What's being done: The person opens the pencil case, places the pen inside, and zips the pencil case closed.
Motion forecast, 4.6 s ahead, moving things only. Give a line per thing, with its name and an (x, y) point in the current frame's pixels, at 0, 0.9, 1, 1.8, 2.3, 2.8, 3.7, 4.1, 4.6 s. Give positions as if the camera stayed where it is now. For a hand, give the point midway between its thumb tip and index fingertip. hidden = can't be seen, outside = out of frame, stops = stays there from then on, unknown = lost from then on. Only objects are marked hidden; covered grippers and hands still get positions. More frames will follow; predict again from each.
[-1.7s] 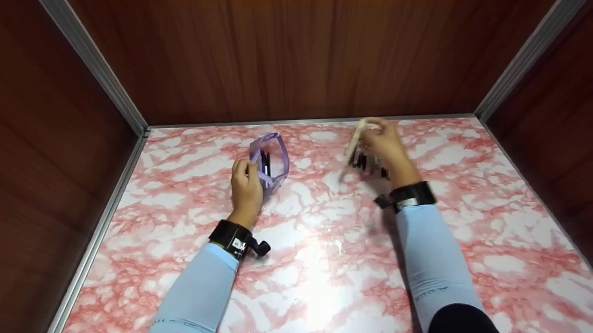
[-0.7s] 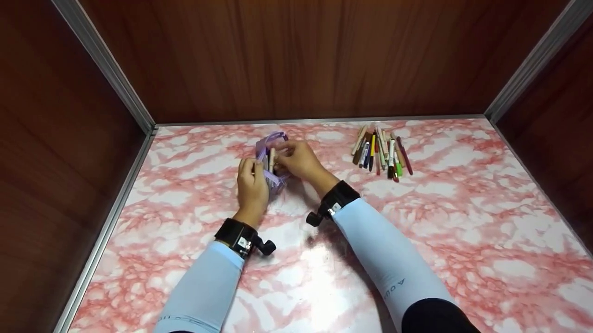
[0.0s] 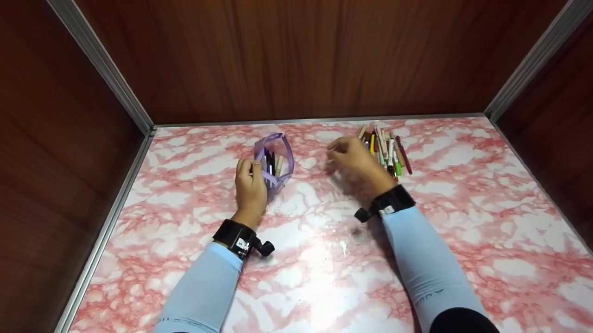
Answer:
magenta pen: (404, 155) (404, 155) (404, 155) (403, 155) (404, 154) (410, 154) (365, 134) (324, 139) (285, 152)
right hand: (333, 149) (409, 149) (410, 151) (403, 158) (403, 156) (411, 147) (379, 118) (338, 123) (292, 141)

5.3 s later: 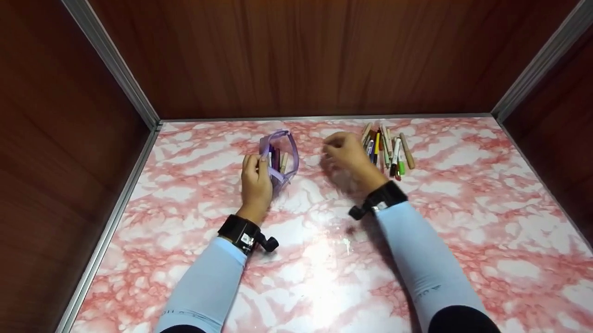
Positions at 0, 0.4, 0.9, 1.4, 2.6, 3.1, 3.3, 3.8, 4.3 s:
white marker with black cap: (396, 157) (396, 157) (396, 157) (396, 157) (403, 156) (400, 137) (391, 133) (339, 135) (304, 148)
right hand: (329, 143) (378, 133) (409, 140) (403, 153) (410, 147) (410, 123) (406, 115) (355, 116) (322, 132)

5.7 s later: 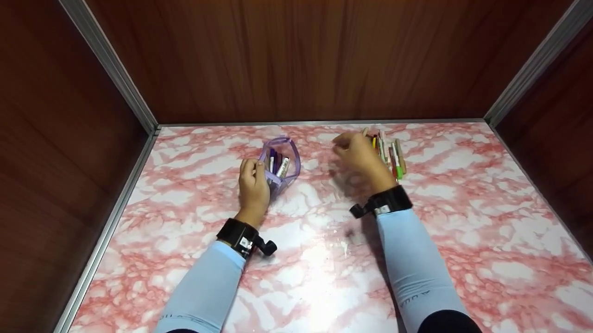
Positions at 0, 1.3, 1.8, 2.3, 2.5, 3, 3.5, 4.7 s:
tan pen: (401, 156) (401, 156) (402, 154) (410, 155) (409, 150) (384, 142) (341, 141) (281, 162)
right hand: (338, 143) (400, 158) (403, 158) (410, 156) (414, 143) (394, 127) (352, 129) (288, 159)

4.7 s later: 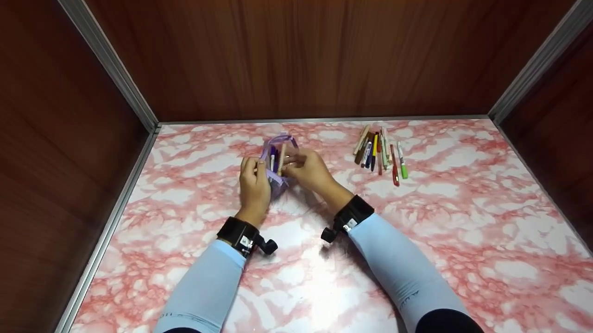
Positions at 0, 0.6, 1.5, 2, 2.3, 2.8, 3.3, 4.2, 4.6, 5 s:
white pen with green cap: (402, 161) (402, 161) (402, 161) hidden hidden hidden (400, 161) (362, 136) (327, 140) (297, 158)
right hand: (289, 157) (284, 170) (354, 136) (396, 141) (401, 149) (401, 158) (400, 147) (377, 122) (344, 127) (314, 145)

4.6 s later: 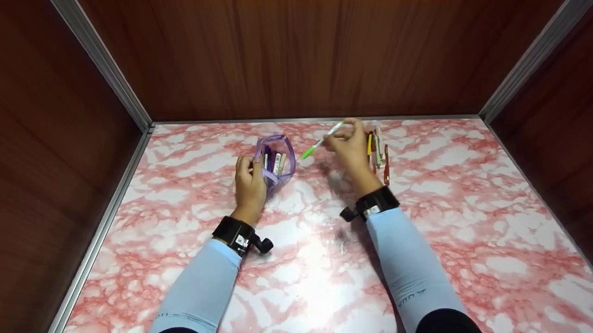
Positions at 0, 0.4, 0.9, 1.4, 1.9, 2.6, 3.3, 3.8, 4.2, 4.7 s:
white pen with green cap: (322, 140) (293, 157) (270, 170) stops
red pen: (386, 165) (386, 165) (386, 165) (386, 165) (386, 165) (386, 165) (386, 165) (386, 165) (386, 162) (383, 151)
right hand: (339, 127) (309, 145) (281, 165) (307, 153) (361, 138) (385, 153) (393, 153) (391, 157) (394, 150) (391, 134)

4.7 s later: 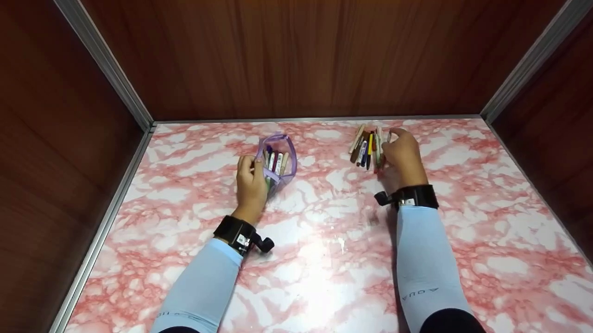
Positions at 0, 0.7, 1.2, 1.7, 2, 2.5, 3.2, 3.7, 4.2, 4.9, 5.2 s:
red pen: (385, 151) (350, 137) (313, 144) (289, 159) (279, 170) hidden hidden hidden hidden hidden hidden
right hand: (393, 133) (365, 121) (331, 129) (301, 144) (286, 156) (310, 148) (370, 130) (379, 144) (388, 151) (396, 138) (388, 128)

